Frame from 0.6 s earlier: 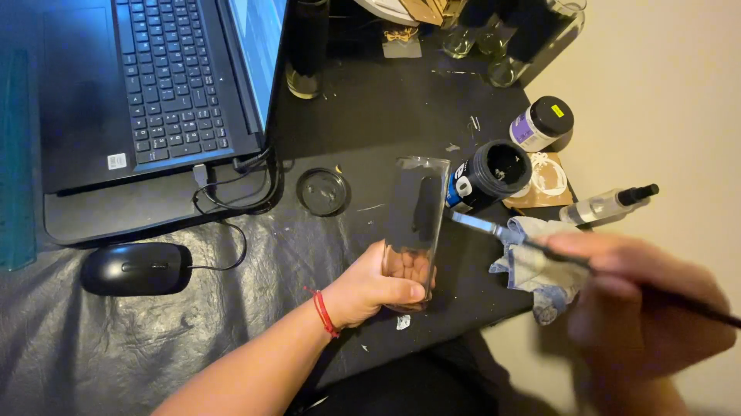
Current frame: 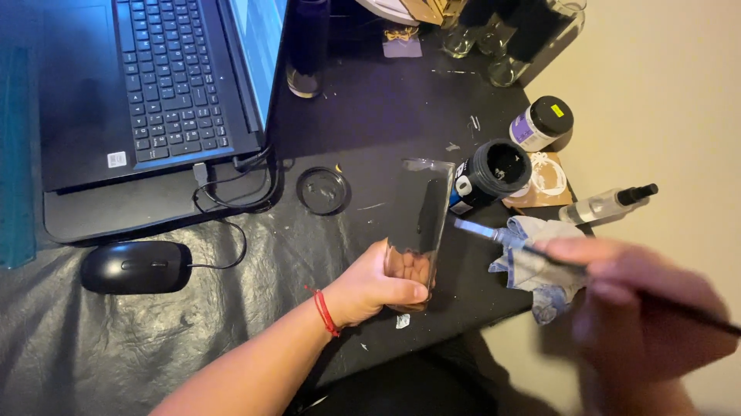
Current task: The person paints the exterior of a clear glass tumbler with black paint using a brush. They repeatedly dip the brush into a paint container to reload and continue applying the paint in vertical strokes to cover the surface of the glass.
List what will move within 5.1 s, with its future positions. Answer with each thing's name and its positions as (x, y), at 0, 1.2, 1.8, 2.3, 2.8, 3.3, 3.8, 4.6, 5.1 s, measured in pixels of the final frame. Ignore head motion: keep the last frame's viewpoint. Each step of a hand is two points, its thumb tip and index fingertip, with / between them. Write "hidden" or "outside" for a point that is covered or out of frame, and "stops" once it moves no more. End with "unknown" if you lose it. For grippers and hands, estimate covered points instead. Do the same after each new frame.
black-handled paintbrush: (592, 272) (579, 269) (551, 235) (562, 237) (596, 237) (551, 260) (588, 274) (598, 254) (509, 251)
left hand: (429, 294)/(426, 286) (439, 279)/(406, 264) (430, 281)/(406, 259) (429, 284)/(407, 262) (434, 286)/(407, 260) (435, 284)/(404, 260) (435, 283)/(408, 262) (434, 284)/(413, 261) (429, 282)/(419, 252)
right hand: (604, 283)/(588, 267) (577, 262)/(562, 261) (525, 221)/(525, 219) (535, 226)/(535, 228) (583, 228)/(582, 221) (525, 249)/(522, 244) (566, 263)/(564, 253) (592, 252)/(583, 244) (503, 254)/(505, 246)

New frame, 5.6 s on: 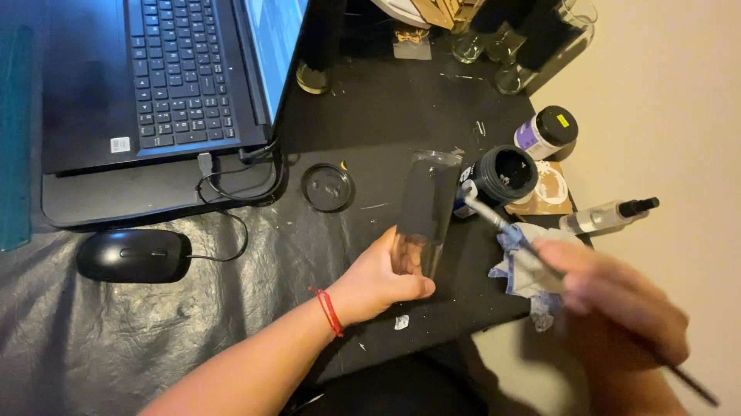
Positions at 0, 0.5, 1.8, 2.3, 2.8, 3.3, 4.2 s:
black-handled paintbrush: (585, 294) (576, 310) (559, 301) (552, 290) (557, 278) (557, 273) (537, 278)
left hand: (430, 284)/(415, 259) (428, 288)/(424, 254) (437, 289)/(413, 260) (439, 288)/(418, 252) (436, 285)/(417, 245) (435, 285)/(416, 250) (432, 281)/(413, 244)
right hand: (563, 307)/(559, 279) (560, 303)/(548, 294) (539, 298)/(527, 299) (528, 282)/(518, 281) (534, 272)/(527, 271) (533, 266)/(522, 265) (509, 269)/(503, 268)

